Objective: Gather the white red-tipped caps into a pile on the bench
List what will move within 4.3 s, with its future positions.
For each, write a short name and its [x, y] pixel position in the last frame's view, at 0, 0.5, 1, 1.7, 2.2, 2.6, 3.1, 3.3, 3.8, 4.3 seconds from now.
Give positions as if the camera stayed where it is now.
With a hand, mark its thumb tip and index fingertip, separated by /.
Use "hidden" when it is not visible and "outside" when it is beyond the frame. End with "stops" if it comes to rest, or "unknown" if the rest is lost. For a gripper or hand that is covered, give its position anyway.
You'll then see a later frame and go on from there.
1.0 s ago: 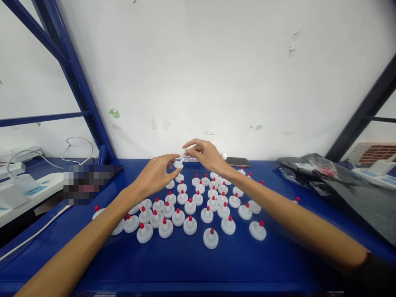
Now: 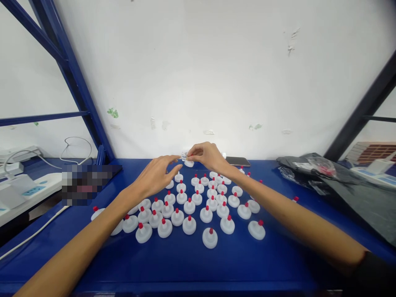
white red-tipped cap: [189, 163] [198, 172] hidden hidden hidden hidden hidden hidden hidden hidden
white red-tipped cap: [179, 177] [179, 177] [181, 168] [174, 157] [172, 157] [170, 157] [173, 158] [173, 155] [173, 156] [183, 169]
left hand: [183, 166]/[182, 157] [178, 176]/[184, 176] [177, 166]/[185, 165] [180, 158]/[177, 153] [171, 156]/[168, 142] [172, 161]/[173, 152] [176, 161]/[180, 153] [176, 159]/[180, 151] [178, 161]/[174, 137] [172, 151]/[171, 139]
right hand: [188, 160]/[188, 160] [195, 174]/[196, 174] [187, 166]/[184, 164] [183, 169]/[172, 158] [180, 175]/[178, 176] [182, 155]/[178, 157] [178, 151]/[177, 154] [178, 148]/[178, 151] [175, 151]/[175, 152] [182, 165]/[179, 167]

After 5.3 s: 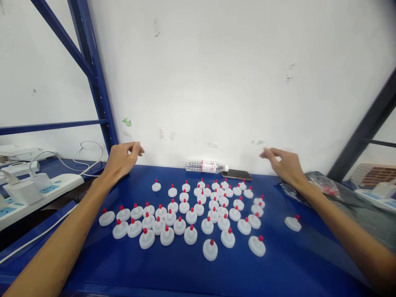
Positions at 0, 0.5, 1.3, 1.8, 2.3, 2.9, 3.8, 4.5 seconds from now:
left hand: [143, 143]/[146, 154] [144, 161]/[142, 162] [160, 167]/[157, 166] [156, 169]/[154, 164] [155, 173]/[151, 166] stops
right hand: [260, 148]/[256, 155] [272, 164]/[268, 172] [260, 176]/[261, 183] [263, 174]/[262, 178] [253, 173]/[260, 172] stops

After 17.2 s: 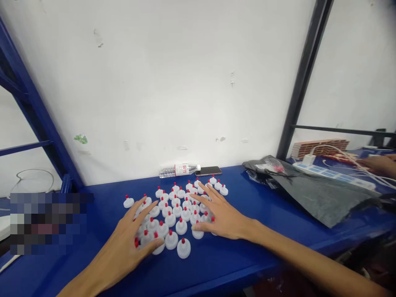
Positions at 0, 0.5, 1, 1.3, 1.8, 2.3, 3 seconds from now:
bunch of white red-tipped caps: [176, 214] [181, 198] [180, 199] [179, 199] [181, 200] [183, 200] [187, 196]
white red-tipped cap: [184, 247] [184, 247] [184, 247] [184, 247] [184, 247] [184, 247] [176, 230]
white red-tipped cap: [129, 202] [129, 202] [148, 197] hidden hidden hidden hidden
left hand: [156, 234]/[155, 203] [179, 196]/[176, 199] [149, 182]/[144, 179] [165, 188]/[162, 186] [175, 191]/[172, 194] [177, 198]/[180, 189] [177, 194]/[176, 201]
right hand: [195, 229]/[191, 194] [185, 193]/[186, 194] unknown

